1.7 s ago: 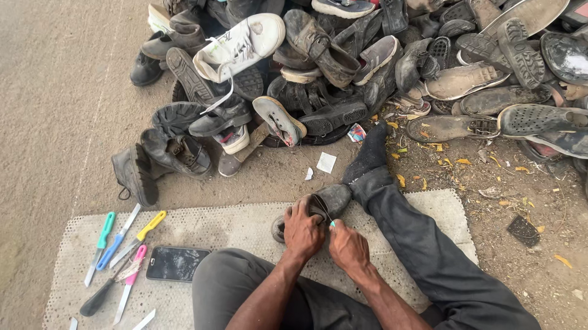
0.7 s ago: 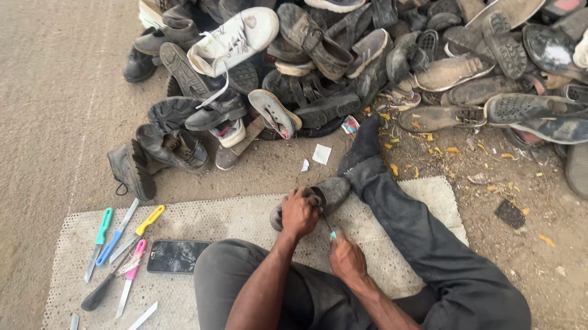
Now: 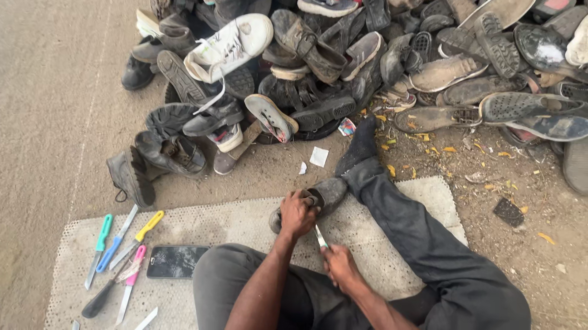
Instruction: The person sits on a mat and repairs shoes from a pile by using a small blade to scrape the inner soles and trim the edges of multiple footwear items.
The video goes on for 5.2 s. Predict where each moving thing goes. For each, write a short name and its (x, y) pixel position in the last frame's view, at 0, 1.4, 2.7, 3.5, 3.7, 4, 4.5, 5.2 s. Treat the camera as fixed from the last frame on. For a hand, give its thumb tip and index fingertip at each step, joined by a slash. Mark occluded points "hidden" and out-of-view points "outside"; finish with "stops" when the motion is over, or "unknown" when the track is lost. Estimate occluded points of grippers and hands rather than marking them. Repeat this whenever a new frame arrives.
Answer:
dusty black strap shoe: (311, 203) (291, 199) (293, 193) (291, 192) (285, 190) stops
teal-handled knife: (322, 243) (316, 238) (312, 235) (311, 251) (313, 248) (321, 243) (314, 237) (305, 235)
left hand: (318, 210)/(316, 203) (307, 223)/(293, 215) (312, 204)/(307, 207) (297, 189)/(298, 196) (313, 206)/(308, 195) (313, 222)/(315, 213) (313, 206)/(308, 204) (310, 196)/(311, 195)
right hand: (323, 247)/(322, 258) (312, 238)/(309, 241) (309, 234)/(311, 248) (310, 257)/(308, 270) (313, 252)/(311, 264) (321, 246)/(321, 257) (306, 235)/(307, 248) (300, 235)/(296, 246)

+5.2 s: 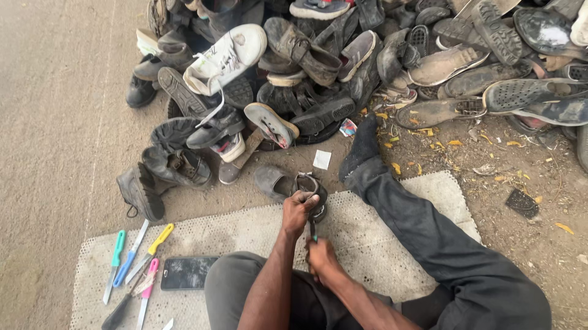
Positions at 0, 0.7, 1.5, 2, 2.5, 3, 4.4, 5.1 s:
dusty black strap shoe: (291, 190) (294, 191) (291, 216) (290, 212) (295, 212) (296, 212) (302, 209) (299, 205)
teal-handled knife: (314, 237) (331, 232) (336, 217) (325, 219) (322, 231) (319, 223) (323, 230) (324, 249)
left hand: (317, 198)/(318, 196) (313, 210)/(314, 209) (325, 203)/(323, 199) (317, 189)/(312, 188) (316, 186)/(310, 187) (312, 184)/(306, 191) (316, 226)/(312, 222) (310, 214)/(306, 215)
right hand: (310, 238)/(306, 249) (330, 234)/(330, 248) (336, 218)/(341, 234) (327, 225)/(324, 238) (318, 232)/(321, 242) (315, 223)/(316, 233) (320, 229)/(322, 240) (324, 255)/(326, 269)

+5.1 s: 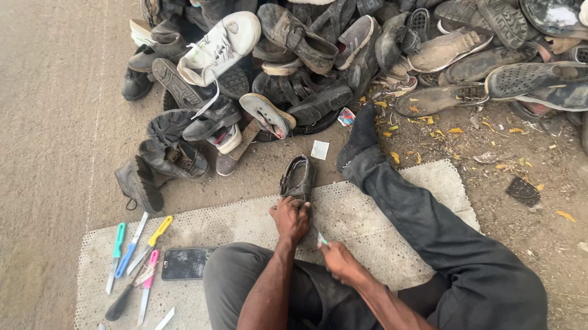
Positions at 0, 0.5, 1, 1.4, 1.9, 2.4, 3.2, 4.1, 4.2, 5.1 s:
dusty black strap shoe: (296, 194) (293, 193) (289, 191) (288, 190) (284, 205) (282, 204) (286, 226) (284, 219) stops
teal-handled knife: (321, 238) (318, 228) (321, 236) (322, 254) (338, 231) (329, 224) (338, 218) (327, 228) (328, 232) (328, 251)
left hand: (307, 204)/(303, 205) (307, 200)/(303, 202) (300, 190)/(299, 196) (298, 188)/(297, 192) (309, 204)/(295, 197) (321, 209)/(316, 205) (317, 194)/(307, 193) (333, 207)/(328, 201) (335, 208)/(329, 201) (336, 205)/(330, 196)
right hand: (321, 244)/(323, 257) (317, 231)/(322, 243) (317, 237)/(321, 253) (319, 254)/(323, 272) (334, 234)/(346, 245) (327, 225)/(340, 234) (334, 221)/(345, 227) (327, 231)/(335, 246) (324, 234)/(330, 245) (304, 252)/(309, 264)

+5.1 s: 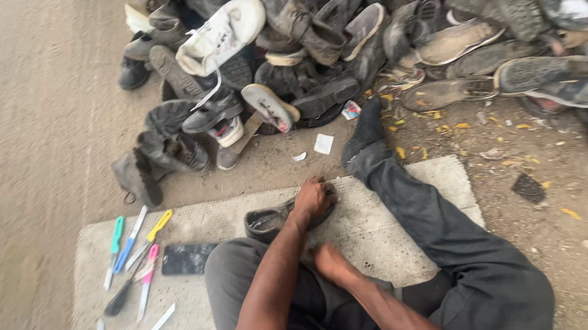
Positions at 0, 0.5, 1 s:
teal-handled knife: (329, 247) (329, 259) (334, 246)
left hand: (338, 200)/(333, 192) (321, 207)/(307, 172) (300, 220)/(300, 201)
right hand: (305, 248)/(310, 259) (330, 262)/(340, 276) (336, 253)/(343, 264)

